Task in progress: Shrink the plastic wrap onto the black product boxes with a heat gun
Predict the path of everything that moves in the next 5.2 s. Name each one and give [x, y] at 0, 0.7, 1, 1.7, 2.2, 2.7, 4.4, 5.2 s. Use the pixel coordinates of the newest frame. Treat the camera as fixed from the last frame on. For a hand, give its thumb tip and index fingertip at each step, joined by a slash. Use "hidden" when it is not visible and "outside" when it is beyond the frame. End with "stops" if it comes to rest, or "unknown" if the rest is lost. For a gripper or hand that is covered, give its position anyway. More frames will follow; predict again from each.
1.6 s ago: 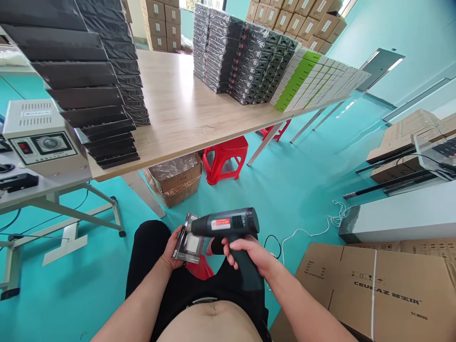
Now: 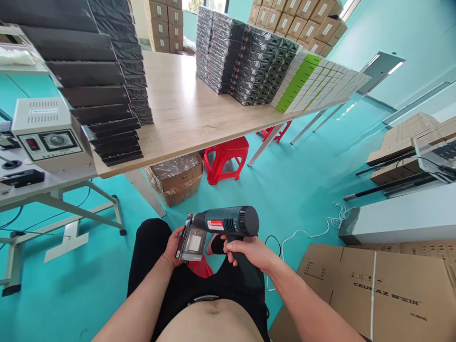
heat gun: [232, 226] [235, 248] [236, 242] [243, 239] [239, 238] [230, 247] [247, 243] [246, 232]
black product box in plastic wrap: [192, 241] [188, 232] [188, 233] [190, 231] [190, 233] [189, 232] [183, 231] [193, 241]
left hand: [186, 228]/[196, 230] [183, 224]/[193, 224] [182, 222]/[189, 225] [181, 223]/[189, 229] [182, 224]/[188, 230] [182, 223]/[188, 229] [180, 236]/[181, 231] [190, 239]/[190, 238]
right hand: [231, 251]/[224, 246] [241, 268]/[233, 264] [236, 261]/[229, 257] [244, 260]/[237, 255] [237, 258]/[231, 253] [230, 267]/[224, 264] [245, 263]/[237, 258] [246, 246]/[238, 241]

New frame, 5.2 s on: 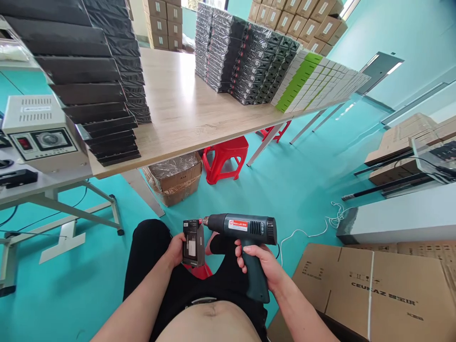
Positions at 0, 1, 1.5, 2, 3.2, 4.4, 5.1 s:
heat gun: [247, 234] [248, 242] [250, 243] [235, 260] [259, 237] [254, 234] [237, 243]
black product box in plastic wrap: [193, 241] [198, 233] [198, 235] [186, 240] hidden [202, 234] [192, 236]
left hand: [189, 240]/[189, 238] [191, 239]/[189, 228] [191, 241]/[193, 231] [184, 231]/[192, 228] unknown
right hand: [246, 248]/[239, 243] [250, 255]/[243, 252] [251, 257]/[243, 253] [244, 286]/[233, 278] [260, 249]/[251, 246] [252, 251]/[246, 248] [238, 261]/[231, 257]

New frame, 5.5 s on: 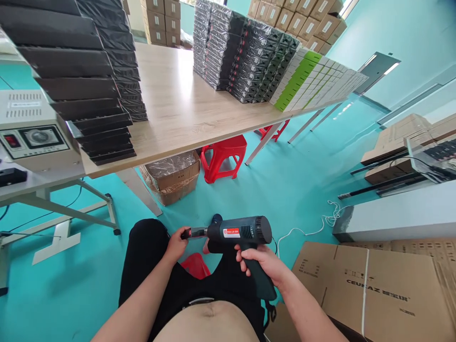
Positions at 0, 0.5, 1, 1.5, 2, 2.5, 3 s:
heat gun: [242, 237] [253, 230] [238, 249] [247, 236] [242, 233] [235, 232] [240, 246]
black product box in plastic wrap: [191, 238] [193, 240] [185, 235] [191, 227] [190, 225] stops
right hand: [246, 251]/[239, 248] [250, 241]/[242, 238] [244, 271]/[235, 267] [245, 251]/[238, 247] [239, 249]/[232, 245] [231, 250]/[226, 246] [240, 266]/[232, 261]

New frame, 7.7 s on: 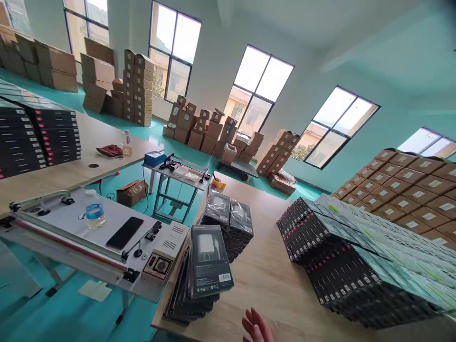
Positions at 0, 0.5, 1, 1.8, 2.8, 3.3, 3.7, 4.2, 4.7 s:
stack of black product boxes: [199, 280] [203, 278] [240, 317] [256, 317] [264, 313] [268, 324] stops

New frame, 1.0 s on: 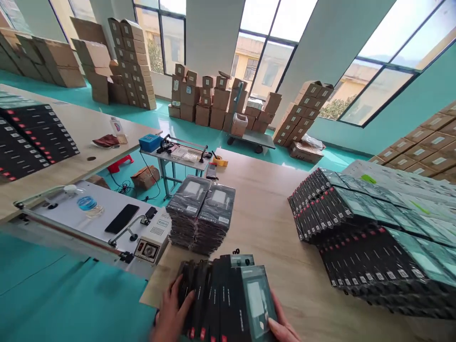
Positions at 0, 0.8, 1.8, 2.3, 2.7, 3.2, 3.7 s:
stack of black product boxes: [224, 300] [247, 297] [257, 293] [258, 305] stops
left hand: [187, 292]/[181, 276] [229, 291]/[219, 293] [236, 316]/[228, 303] [242, 297]/[236, 294] [239, 297]/[232, 291] [234, 295]/[229, 300] [239, 301]/[234, 292]
right hand: [281, 313]/[270, 286] [289, 285]/[291, 302] [302, 321]/[297, 312] [298, 288]/[295, 298] [297, 289]/[291, 294] [299, 289]/[297, 306] [302, 287]/[299, 299]

